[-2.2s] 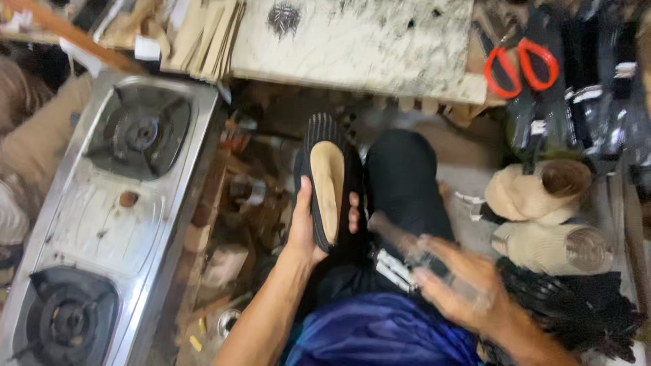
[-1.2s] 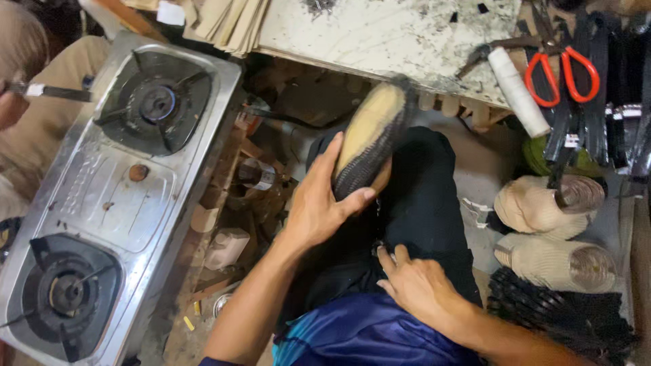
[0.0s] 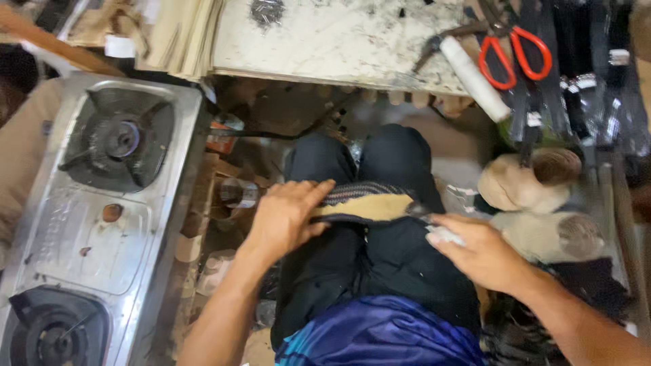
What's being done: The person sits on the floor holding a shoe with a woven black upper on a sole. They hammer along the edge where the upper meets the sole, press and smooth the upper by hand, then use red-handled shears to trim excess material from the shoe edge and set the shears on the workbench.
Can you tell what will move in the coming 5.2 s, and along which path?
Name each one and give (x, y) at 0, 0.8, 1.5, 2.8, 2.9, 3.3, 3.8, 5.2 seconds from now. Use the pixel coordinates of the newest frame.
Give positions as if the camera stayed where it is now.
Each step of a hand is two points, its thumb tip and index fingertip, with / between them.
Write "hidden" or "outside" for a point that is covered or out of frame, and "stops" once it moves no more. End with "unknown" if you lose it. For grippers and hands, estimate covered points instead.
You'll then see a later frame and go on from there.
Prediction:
shoe with woven black upper: (356, 203) (365, 215) (371, 184) (393, 245) (395, 246) (404, 255) (408, 253) (394, 264)
pincers with white handles: (433, 224) (350, 35) (382, 58) stops
black strap with silver buckle: hidden hidden hidden (634, 52) (638, 52) (504, 160) (438, 230) (407, 278)
left hand: (324, 228)/(330, 181) (350, 240)/(343, 196) (213, 93)/(208, 87) (400, 286)/(379, 232) (399, 288)/(377, 232) (425, 292)/(392, 228) (413, 274)/(405, 228) (378, 270)/(382, 278)
right hand: (431, 239)/(429, 214) (359, 51)/(363, 43) (408, 231)/(397, 218) (641, 68)/(650, 63) (644, 69)/outside (510, 174)/(510, 166) (441, 233)/(434, 222) (437, 289)/(436, 289)

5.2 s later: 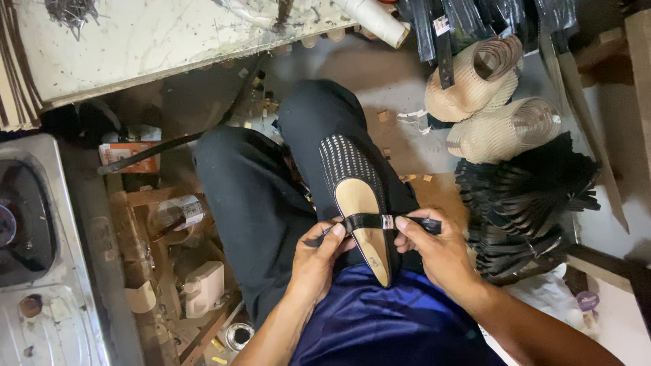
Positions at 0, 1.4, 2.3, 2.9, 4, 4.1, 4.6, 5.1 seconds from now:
shoe with woven black upper: (360, 208) (369, 177) (414, 170) (401, 186) (329, 186) (326, 188) (311, 196) (327, 195)
black strap with silver buckle: (370, 222) (380, 218) (397, 224) (394, 237) (326, 204) (323, 207) (308, 223) (324, 232)
left hand: (338, 227)/(346, 232) (360, 234)/(353, 231) (370, 232)/(361, 231) (366, 238)/(344, 184) (320, 221)/(335, 205) (314, 218)/(328, 203) (302, 224)/(303, 196) (306, 223)/(303, 191)
right hand: (402, 221)/(402, 220) (384, 223)/(388, 200) (442, 194)/(408, 178) (431, 212)/(401, 184) (365, 215)/(367, 219) (362, 220)/(368, 225) (340, 231)/(341, 233) (345, 234)/(350, 237)

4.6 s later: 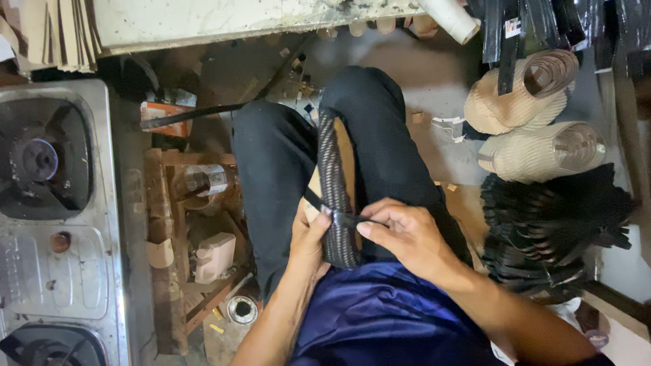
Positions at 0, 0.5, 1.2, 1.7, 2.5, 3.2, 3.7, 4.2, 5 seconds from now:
shoe with woven black upper: (337, 189) (353, 190) (354, 191) (356, 189) (337, 190) (291, 192) (248, 144) (271, 144) (272, 143)
black strap with silver buckle: (334, 215) (348, 226) (351, 223) (352, 227) (341, 221) (299, 228) (286, 174) (315, 185) (311, 189)
red-handled shears: outside outside outside outside outside outside (358, 218) (345, 235) (355, 236)
left hand: (329, 215)/(331, 187) (333, 215)/(331, 182) (357, 224)/(319, 185) (367, 226)/(320, 180) (324, 211)/(335, 178) (276, 215)/(300, 186) (260, 176)/(247, 142) (293, 185)/(258, 148) (293, 189)/(259, 146)
right hand: (364, 228)/(364, 230) (369, 232)/(372, 236) (374, 231)/(383, 234) (372, 237)/(382, 236) (417, 95)/(424, 83) outside (378, 234)/(368, 224) (357, 249)/(359, 231) (362, 250)/(365, 243)

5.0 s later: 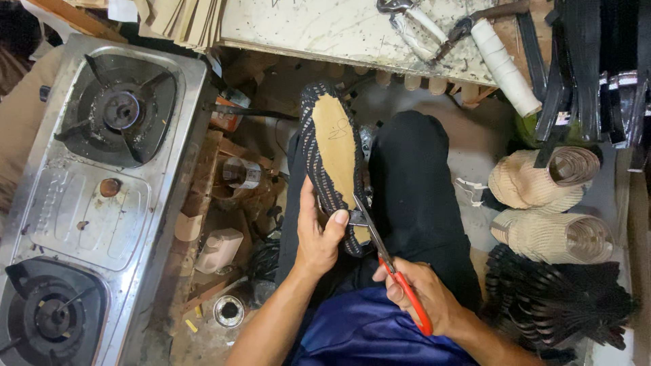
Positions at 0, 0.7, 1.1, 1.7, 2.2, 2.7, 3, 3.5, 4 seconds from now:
shoe with woven black upper: (336, 168) (379, 198) (367, 184) (377, 159) (377, 161) (379, 168) (376, 163) (371, 174) (398, 236)
hammer with white wrapped handle: (498, 58) (498, 58) (498, 58) (471, 148) (397, 199) (418, 228) (379, 197) (443, 206) (501, 68)
black strap with silver buckle: (357, 218) (352, 201) (343, 182) (345, 162) (344, 164) (341, 170) (335, 162) (348, 171) (386, 241)
red-handled shears: (393, 269) (548, 97) (540, 46) (546, 58) stops
left hand: (345, 212)/(319, 167) (354, 234)/(360, 182) (340, 213)/(327, 181) (340, 158)/(331, 150) (338, 160)/(330, 153) (323, 151)/(320, 165) (322, 143)/(318, 156) (324, 166)/(322, 170) (363, 270)/(378, 221)
right hand: (385, 286)/(383, 282) (524, 105)/(550, 117) (540, 67)/(565, 54) (451, 171)/(468, 144) (400, 232)/(406, 213) (393, 234)/(402, 199) (383, 227)/(386, 194) (436, 234)/(444, 217) (492, 101)/(512, 65)

